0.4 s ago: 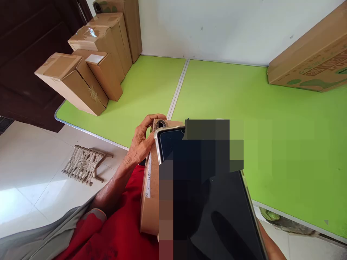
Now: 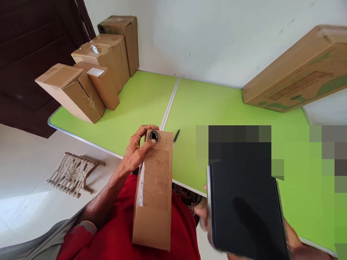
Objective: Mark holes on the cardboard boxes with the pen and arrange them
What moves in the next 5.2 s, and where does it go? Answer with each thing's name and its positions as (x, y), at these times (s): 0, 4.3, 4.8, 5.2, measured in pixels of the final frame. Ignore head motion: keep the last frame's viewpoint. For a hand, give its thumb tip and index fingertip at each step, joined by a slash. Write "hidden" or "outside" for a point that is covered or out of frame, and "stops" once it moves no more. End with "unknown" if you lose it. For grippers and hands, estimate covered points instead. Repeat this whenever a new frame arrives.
narrow cardboard box with white label: (155, 189) (41, 128) (56, 108) (57, 108)
black smartphone in clear case: (245, 202) hidden (216, 161) (216, 161)
left hand: (155, 140)/(158, 131) (67, 134)/(23, 134) (76, 118)/(47, 116) (91, 126)/(54, 115)
right hand: (283, 225)/(224, 188) (119, 164)/(120, 162) (136, 159)/(134, 161) (222, 137)/(217, 138)

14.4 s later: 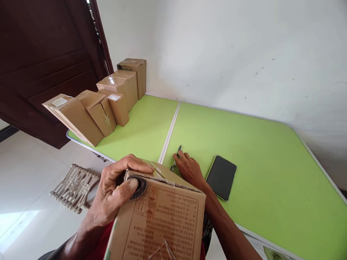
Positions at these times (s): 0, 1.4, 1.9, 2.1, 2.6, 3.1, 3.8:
cardboard box with green print: (160, 218) (145, 228) (144, 228) (145, 227) (157, 224) (165, 228) (171, 232)
black pen: (176, 158) hidden hidden hidden (184, 158) (182, 159) (185, 161)
left hand: (138, 179)/(151, 173) (140, 164)/(163, 175) (137, 166)/(163, 177) (135, 166)/(162, 177) (133, 166)/(158, 177) (133, 167)/(155, 176) (140, 168)/(159, 179)

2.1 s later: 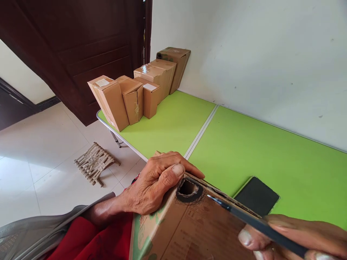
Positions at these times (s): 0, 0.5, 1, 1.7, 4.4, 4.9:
cardboard box with green print: (187, 227) (202, 229) (210, 236) (218, 244) hidden (156, 249)
black pen: hidden (230, 167) (215, 167) (223, 170) stops
left hand: (185, 162)/(207, 181) (181, 161)/(202, 180) (180, 162)/(197, 178) (189, 166)/(202, 182) unknown

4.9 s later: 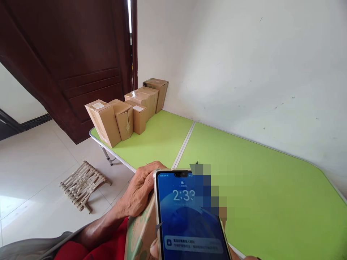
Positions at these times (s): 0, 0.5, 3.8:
cardboard box with green print: (144, 233) (181, 228) outside
black smartphone in clear case: hidden (299, 241) (218, 188)
left hand: (160, 167)/(170, 188) (161, 167)/(177, 182) (314, 161)/(303, 172)

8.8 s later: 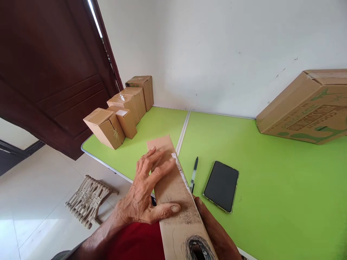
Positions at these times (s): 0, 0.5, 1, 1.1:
narrow cardboard box with white label: (176, 202) (178, 212) (185, 197) (187, 199)
left hand: (180, 209)/(176, 159) (166, 218)/(165, 178) (134, 166)/(157, 169) (139, 170)/(160, 174)

